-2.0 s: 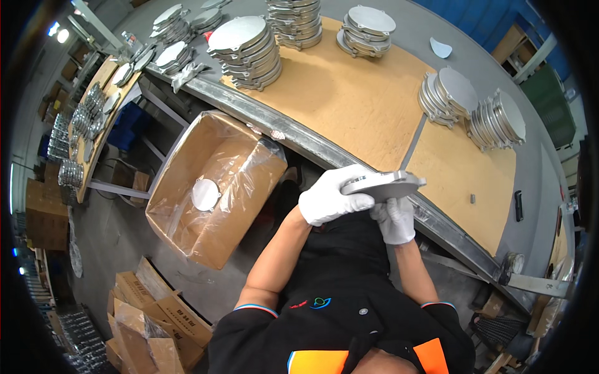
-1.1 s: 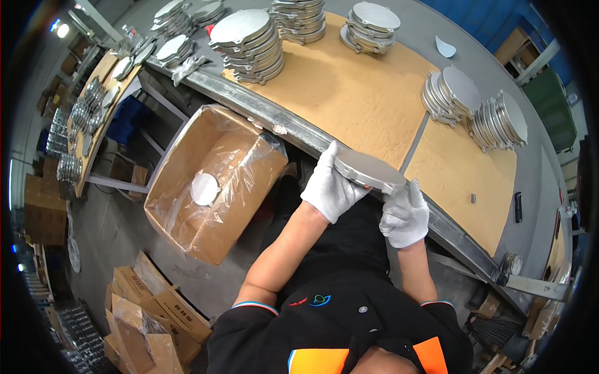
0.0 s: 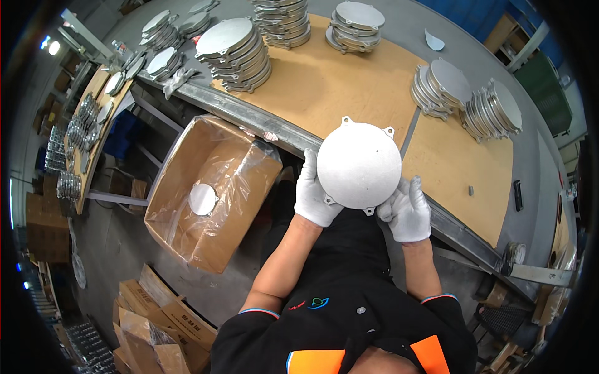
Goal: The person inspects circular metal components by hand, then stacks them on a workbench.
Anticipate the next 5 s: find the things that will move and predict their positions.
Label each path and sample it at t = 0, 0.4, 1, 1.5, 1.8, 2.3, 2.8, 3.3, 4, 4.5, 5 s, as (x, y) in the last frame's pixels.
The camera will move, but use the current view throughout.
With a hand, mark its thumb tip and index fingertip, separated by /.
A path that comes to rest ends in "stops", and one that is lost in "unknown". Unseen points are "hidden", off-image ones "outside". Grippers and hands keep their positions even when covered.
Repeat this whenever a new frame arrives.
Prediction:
round silver metal cover with lugs: (359, 165) (364, 165) (358, 182) (355, 182) (356, 183) (348, 178) (360, 105) outside outside stops
round silver metal cover with lugs: (450, 79) (450, 79) (450, 79) (450, 79) (450, 79) (450, 79) (450, 79) (450, 79) (451, 81) (446, 78) (385, 110)
left hand: (307, 147)/(345, 143) (313, 147)/(351, 144) (308, 144)/(339, 136) (307, 142)/(340, 128) (309, 142)/(343, 129) (298, 141)/(332, 128) (333, 103)/(328, 93) outside (409, 39)/(398, 34) (420, 65)/(423, 63) (331, 98)/(380, 97)
right hand: (421, 175)/(380, 176) (412, 175)/(388, 176) (391, 185)/(388, 171) (391, 183)/(400, 156) (393, 185)/(401, 159) (384, 183)/(376, 166) (407, 148)/(407, 133) (425, 151)/(423, 146) (465, 104)/(469, 103) (448, 110)/(460, 101) (470, 109)/(442, 92)

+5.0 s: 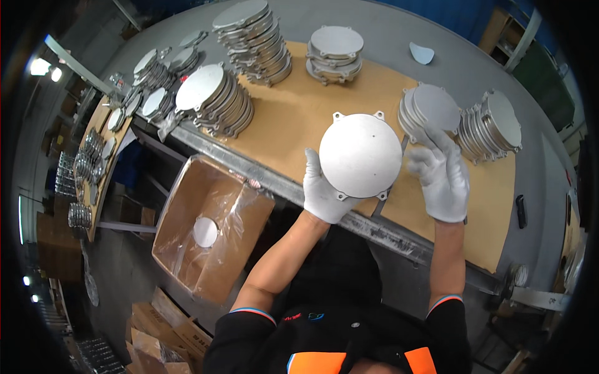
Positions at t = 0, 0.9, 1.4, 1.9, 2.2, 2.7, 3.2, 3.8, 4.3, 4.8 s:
round silver metal cover with lugs: (360, 155) (375, 195) stops
small gray abrasive pad: (465, 220) (467, 218) (371, 217) (365, 213) (366, 199) hidden hidden hidden hidden hidden
left hand: (301, 150)/(358, 137) (331, 176)/(374, 172) (335, 179)/(380, 174) unknown
right hand: (454, 146)/(423, 127) (464, 216)/(469, 214) (378, 218)/(378, 207) (371, 217)/(373, 208) (374, 202)/(378, 192) (377, 211)/(374, 198) (380, 213)/(371, 195) (384, 220)/(372, 197) (384, 225)/(372, 203) (379, 215)/(371, 196)

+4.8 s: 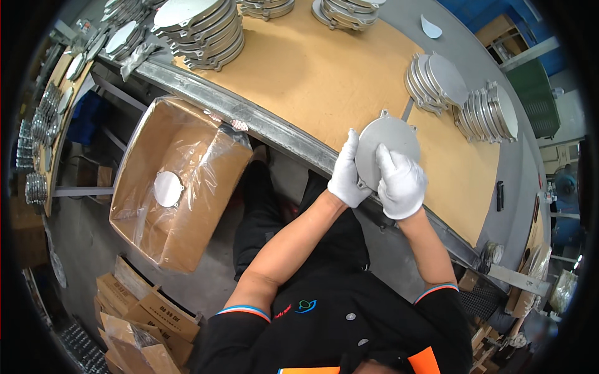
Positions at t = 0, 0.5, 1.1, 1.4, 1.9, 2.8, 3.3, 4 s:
right hand: (384, 175)/(379, 153) (388, 171)/(384, 150) (386, 174)/(382, 153) (389, 173)/(385, 162) (408, 236)/(404, 232) (386, 156)/(380, 144) (385, 160)/(378, 151) (389, 179)/(382, 168)

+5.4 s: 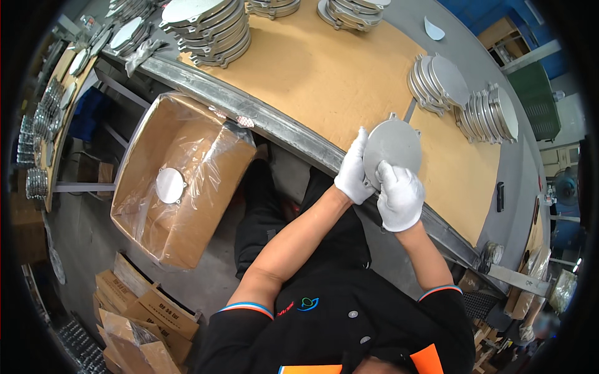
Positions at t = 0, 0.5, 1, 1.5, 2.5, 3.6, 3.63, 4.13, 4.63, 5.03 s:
round silver metal cover with lugs: (392, 155) (392, 161) (391, 153) (388, 149) (383, 170) (343, 168) (341, 168) (339, 174) (336, 170) (355, 167)
left hand: (361, 126)/(394, 130) (364, 128)/(397, 131) (349, 125)/(389, 126) (342, 125)/(381, 123) (341, 169)/(382, 148) (289, 141)/(339, 138) (287, 143)/(335, 140) (340, 191)/(351, 169) (275, 149)/(328, 136) (289, 147)/(333, 132)
right hand: (388, 175)/(382, 166) (423, 138)/(404, 135) (433, 188)/(418, 186) (413, 222)/(406, 219) (392, 181)/(391, 175) (403, 170)/(371, 169) (408, 170)/(374, 170) (430, 192)/(350, 176) (403, 206)/(361, 190) (373, 192)/(379, 177)

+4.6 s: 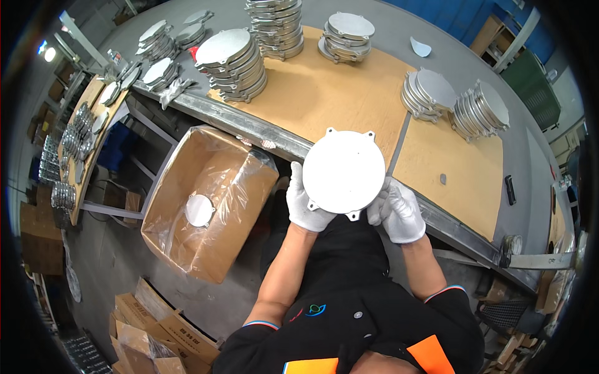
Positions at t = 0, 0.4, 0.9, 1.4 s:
round silver metal cover with lugs: (343, 172) (359, 170) (353, 187) (351, 187)
right hand: (400, 190)/(366, 188) (377, 189)/(382, 177) (386, 185)/(401, 157) (383, 183)/(399, 153)

